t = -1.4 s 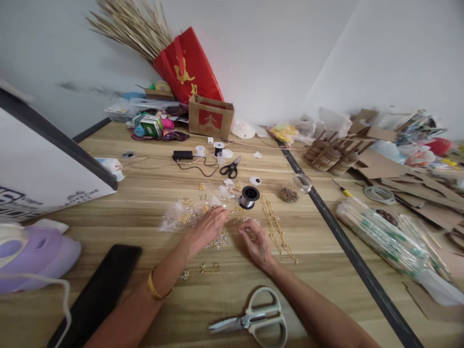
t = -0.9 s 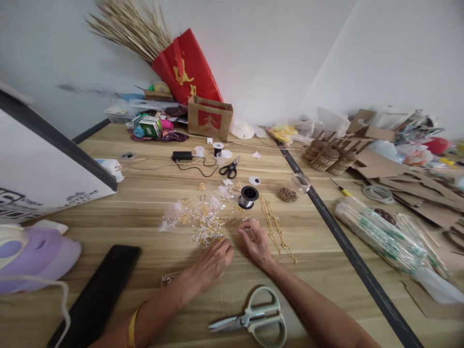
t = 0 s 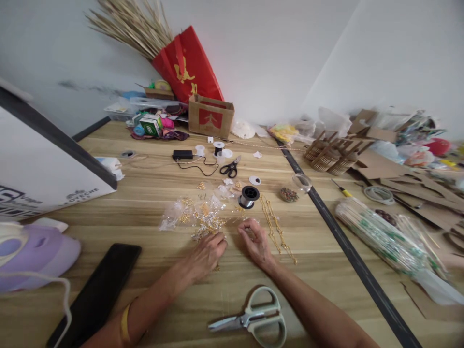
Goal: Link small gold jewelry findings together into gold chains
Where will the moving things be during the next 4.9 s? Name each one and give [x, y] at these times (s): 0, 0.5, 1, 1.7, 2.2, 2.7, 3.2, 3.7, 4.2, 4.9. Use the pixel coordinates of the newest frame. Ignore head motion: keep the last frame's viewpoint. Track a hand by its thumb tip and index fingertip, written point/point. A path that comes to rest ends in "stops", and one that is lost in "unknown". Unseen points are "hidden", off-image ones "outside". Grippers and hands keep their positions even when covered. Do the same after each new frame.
thin gold chain strand: [235, 220] [234, 221] [234, 220] [234, 221] [234, 221] [234, 221] [234, 222] [234, 225] [233, 241] [234, 243]
left hand: [220, 248]/[222, 256] [227, 245]/[228, 253] [217, 234]/[219, 241] [223, 243]/[225, 253] [224, 242]/[226, 250] [221, 237]/[223, 241] [224, 239]/[222, 246] [225, 238]/[225, 239] [230, 246]/[226, 242] [230, 247]/[226, 244]
right hand: [241, 229]/[240, 233] [241, 230]/[240, 234] [241, 229]/[240, 233] [240, 229]/[239, 234] [239, 230]/[239, 234] [240, 230]/[240, 235] [239, 230]/[239, 235] [239, 238]/[237, 240] [236, 246]/[233, 246] [235, 246]/[232, 246]

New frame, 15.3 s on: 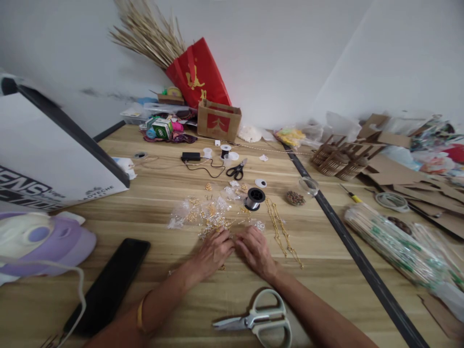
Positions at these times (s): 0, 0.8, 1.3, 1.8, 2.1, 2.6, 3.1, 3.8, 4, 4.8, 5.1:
left hand: [234, 248]/[233, 250] [230, 238]/[231, 242] [234, 234]/[231, 237] [237, 239]/[233, 244] stops

